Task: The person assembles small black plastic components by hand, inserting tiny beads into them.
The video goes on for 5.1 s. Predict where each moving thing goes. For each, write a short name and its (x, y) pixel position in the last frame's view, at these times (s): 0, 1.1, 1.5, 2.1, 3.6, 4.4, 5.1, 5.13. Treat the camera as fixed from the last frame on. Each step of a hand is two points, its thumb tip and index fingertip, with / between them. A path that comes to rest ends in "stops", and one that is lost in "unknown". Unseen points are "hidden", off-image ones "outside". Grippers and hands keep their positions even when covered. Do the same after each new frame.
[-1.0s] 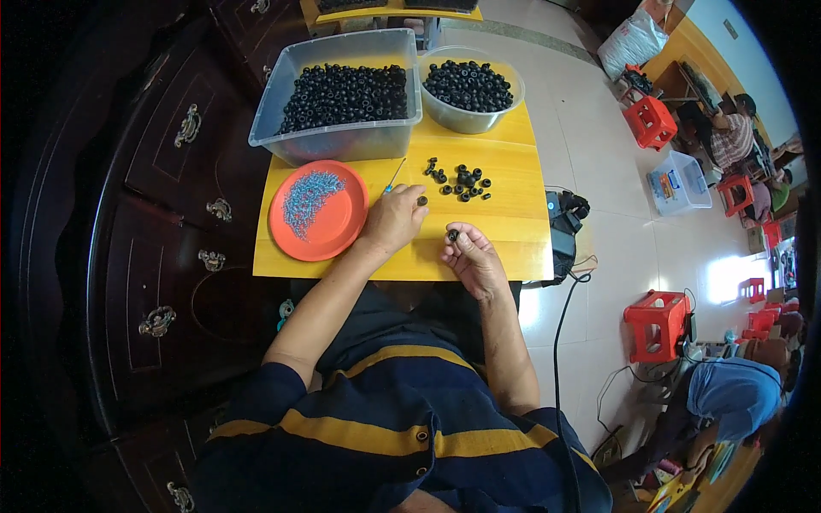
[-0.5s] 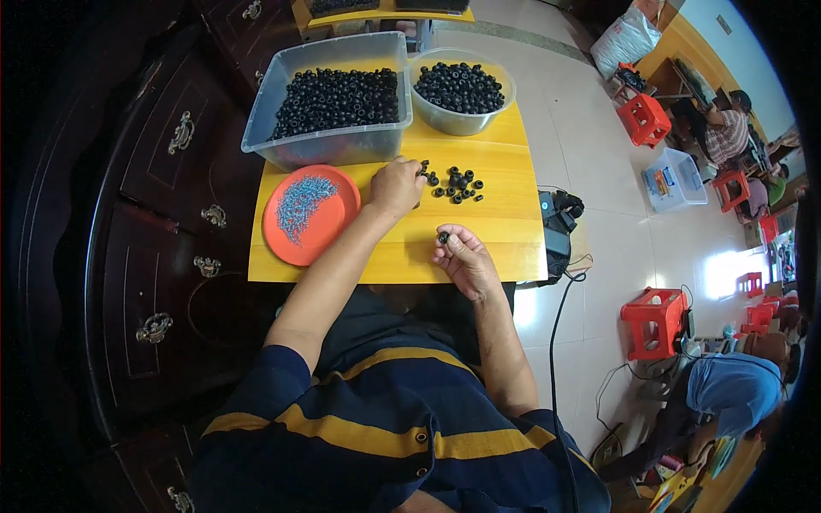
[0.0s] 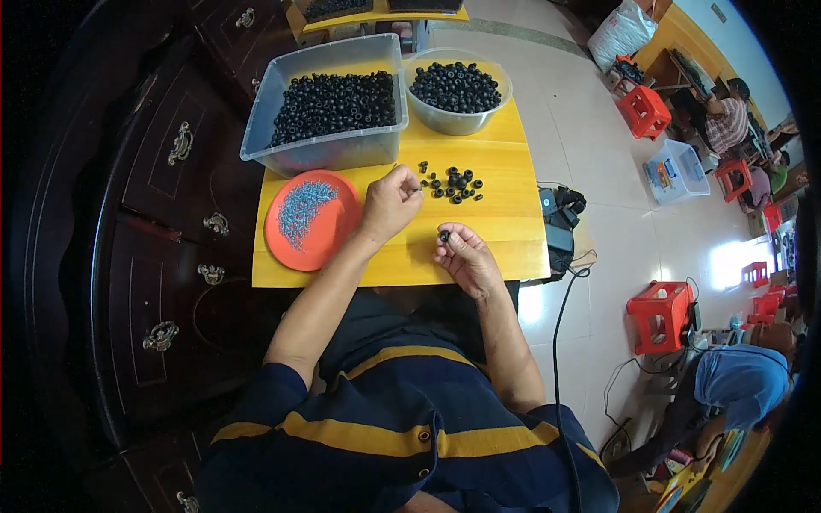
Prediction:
round black plastic housing: (444, 236) (432, 241) (430, 246) hidden (418, 250) (421, 233) stops
small black plastic insert: (421, 187) (427, 242) hidden hidden hidden hidden hidden hidden
left hand: (419, 194)/(414, 189) (426, 247)/(419, 242) (427, 255)/(420, 249) (433, 278)/(439, 253) (423, 264)/(424, 241) (416, 241)/(409, 240) (415, 249)/(411, 242) (414, 249)/(410, 242)
right hand: (453, 233)/(442, 229) (439, 242)/(433, 236) (434, 246)/(430, 241) (434, 259)/(437, 254) (426, 246)/(428, 239) (428, 234)/(424, 225) stops

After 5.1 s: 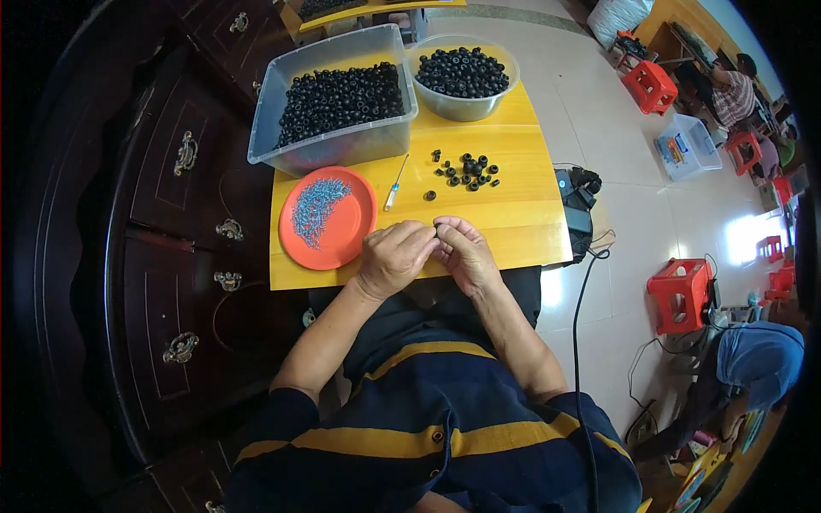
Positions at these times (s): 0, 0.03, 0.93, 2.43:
round black plastic housing: (437, 226) (437, 226) (435, 242) (436, 245)
left hand: (436, 241)/(431, 234) (435, 241)/(431, 234) (438, 258)/(444, 228) (439, 255)/(440, 235)
right hand: (444, 227)/(439, 221) (444, 227)/(439, 221) (440, 237)/(434, 230) (446, 239)/(449, 244)

